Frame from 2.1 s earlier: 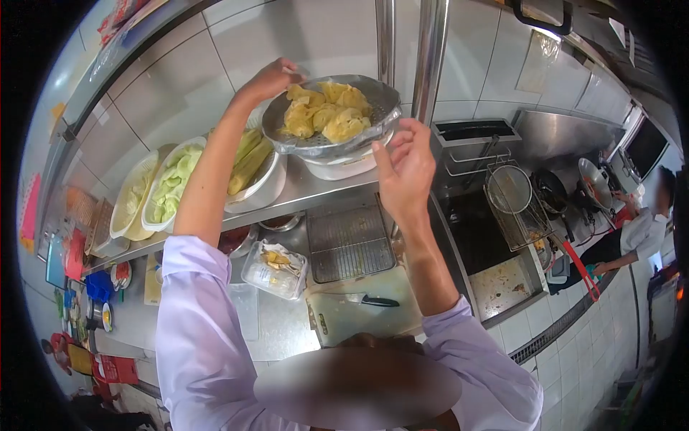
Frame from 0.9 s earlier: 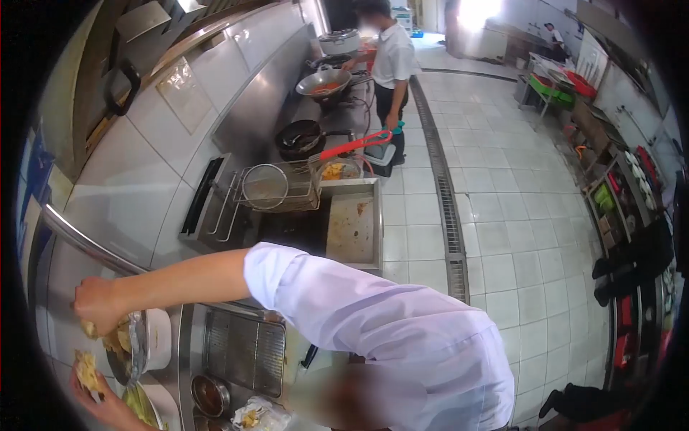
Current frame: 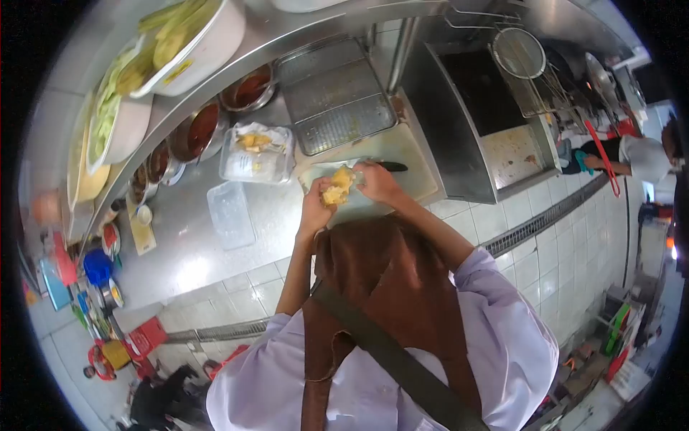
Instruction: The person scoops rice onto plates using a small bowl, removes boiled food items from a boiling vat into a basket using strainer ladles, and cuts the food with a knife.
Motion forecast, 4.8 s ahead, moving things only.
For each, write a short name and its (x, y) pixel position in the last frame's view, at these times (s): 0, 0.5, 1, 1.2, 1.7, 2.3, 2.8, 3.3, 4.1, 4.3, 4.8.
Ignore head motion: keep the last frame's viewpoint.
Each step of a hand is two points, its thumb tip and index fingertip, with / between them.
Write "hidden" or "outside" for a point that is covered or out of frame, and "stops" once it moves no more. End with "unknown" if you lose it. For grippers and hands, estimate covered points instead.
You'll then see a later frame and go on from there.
black-handled kitchen knife: (366, 166) (358, 165) (360, 143) (332, 133) (314, 128) (315, 144) (311, 133) (304, 112) (324, 132) (319, 129) (312, 125)
large yellow chicken piece: (334, 194) (329, 195) (304, 152) (304, 131) (280, 111) (273, 134) (279, 141) (283, 122) (285, 97) (285, 94) (286, 112)
left hand: (333, 204)/(329, 183) (327, 207)/(318, 189) (291, 162)/(298, 145) (281, 139)/(289, 116) (241, 110)/(262, 89) (264, 128)/(261, 122) (298, 138)/(278, 127) (285, 126)/(268, 101) (295, 119)/(273, 98) (292, 116)/(268, 97) (290, 125)/(267, 106)
right hand: (359, 186)/(357, 173) (385, 174)/(377, 159) (382, 179)/(377, 170) (364, 172)/(361, 152) (343, 171)/(343, 155) (335, 191)/(337, 170) (330, 188)/(331, 169) (322, 177)/(319, 161) (340, 154)/(344, 158) (336, 155)/(338, 156) (349, 151)/(349, 134)

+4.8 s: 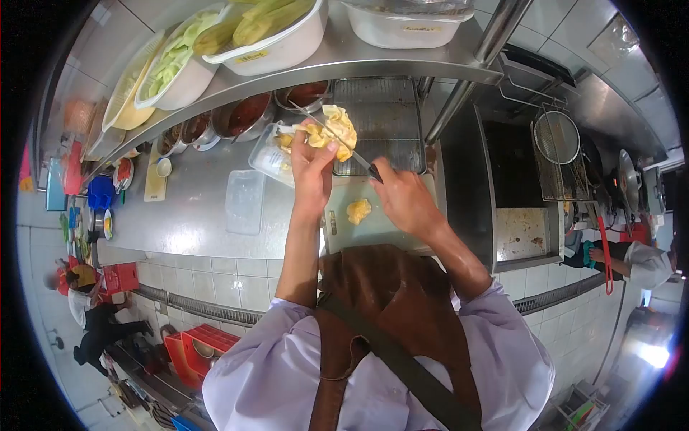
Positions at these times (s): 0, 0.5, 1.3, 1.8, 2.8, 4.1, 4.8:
black-handled kitchen knife: (350, 150) (357, 167) (322, 169) (337, 171) (334, 148) (332, 151) (329, 144)
large yellow chicken piece: (333, 131) (308, 144) (295, 134) (303, 151) (304, 134) (303, 122) (310, 106)
left hand: (333, 144)/(318, 119) (289, 148)/(305, 135) (252, 128)/(284, 119) (312, 146)/(303, 140) (302, 155)/(280, 105) (320, 141)/(304, 100) (309, 121)/(283, 83)
right hand: (374, 184)/(380, 170) (358, 206)/(357, 203) (337, 212)/(341, 193) (343, 220)/(352, 206) (337, 190)/(337, 179) (344, 182)/(342, 179) (333, 169)/(337, 157)

